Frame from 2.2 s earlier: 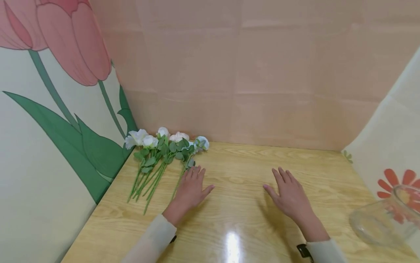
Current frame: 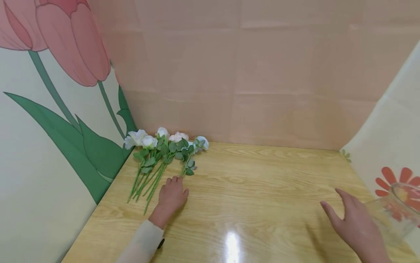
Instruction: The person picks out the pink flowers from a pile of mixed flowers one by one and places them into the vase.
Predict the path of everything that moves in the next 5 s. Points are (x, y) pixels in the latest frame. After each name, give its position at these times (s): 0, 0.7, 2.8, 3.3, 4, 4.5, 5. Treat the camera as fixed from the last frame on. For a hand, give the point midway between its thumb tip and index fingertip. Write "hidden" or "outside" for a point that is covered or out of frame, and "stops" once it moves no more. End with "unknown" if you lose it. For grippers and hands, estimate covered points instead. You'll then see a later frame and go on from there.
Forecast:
clear glass vase: (387, 216) (387, 216) hidden hidden hidden (367, 216) (354, 212)
light blue rose stem: (189, 159) (189, 159) (190, 159) (190, 159) (192, 160) (197, 160) (200, 161)
right hand: (340, 196) (367, 204) unknown

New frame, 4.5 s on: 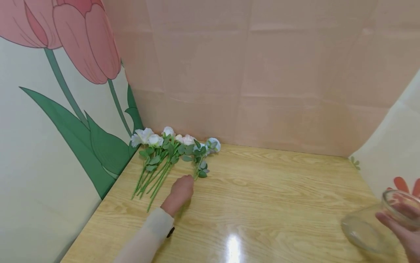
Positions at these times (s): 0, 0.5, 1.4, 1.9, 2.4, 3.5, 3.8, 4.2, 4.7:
clear glass vase: (378, 226) (364, 221) (347, 217) (337, 215) (325, 213) (296, 211) (293, 211) (288, 211) (283, 213)
light blue rose stem: (201, 161) (204, 161) (209, 162) (211, 162) stops
left hand: (200, 186) (204, 186) (210, 187) (212, 187) (214, 186) (217, 189) (211, 184) (199, 179) (186, 177)
right hand: (398, 203) (377, 206) (358, 204) (347, 202) (335, 201) (307, 200) (303, 200) (297, 201) (292, 201)

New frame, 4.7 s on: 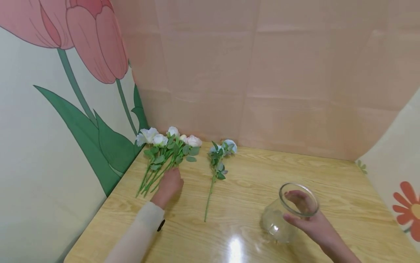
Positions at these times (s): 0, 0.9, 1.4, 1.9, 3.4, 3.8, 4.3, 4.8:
clear glass vase: (288, 215) (277, 217) (272, 218) (269, 219) (260, 222) stops
pale pink rose stem: (184, 153) (184, 153) (184, 154) (185, 154) (198, 156) (197, 155) (203, 157) (205, 159)
left hand: (190, 177) (179, 180) (179, 180) (183, 182) (201, 182) (202, 181) (206, 183) (208, 185)
right hand: (297, 203) (286, 206) (282, 207) (280, 208) (271, 209) stops

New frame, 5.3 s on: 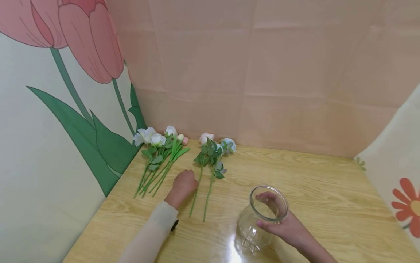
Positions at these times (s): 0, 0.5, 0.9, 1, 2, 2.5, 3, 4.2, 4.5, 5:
cream tulip: (174, 152) (174, 152) (174, 152) (174, 152) (174, 152) (174, 152) (174, 152) (174, 151) (177, 149) (185, 149)
left hand: (204, 182) (197, 178) (188, 175) (187, 175) (174, 177) (173, 176) (174, 178) (176, 175) (178, 173) (185, 171)

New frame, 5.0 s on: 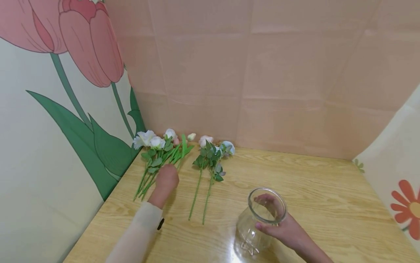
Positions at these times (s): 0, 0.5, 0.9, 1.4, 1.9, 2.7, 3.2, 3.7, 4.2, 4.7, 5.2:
cream tulip: (184, 151) (190, 151) (196, 150) (202, 151) (207, 153) (207, 155) stops
left hand: (184, 174) (189, 173) (195, 174) (203, 175) (209, 173) (213, 181) (213, 183) (207, 179) (193, 174) (186, 172) (183, 171)

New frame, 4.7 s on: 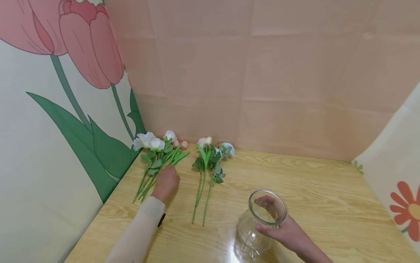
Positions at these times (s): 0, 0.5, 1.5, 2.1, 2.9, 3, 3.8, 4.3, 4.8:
pink tulip: (176, 159) (176, 159) (177, 158) (178, 153) (186, 146) (188, 145) (200, 141) (209, 138) (217, 139)
left hand: (186, 174) (182, 173) (181, 174) (182, 171) (191, 166) (193, 165) (206, 165) (215, 165) (222, 168)

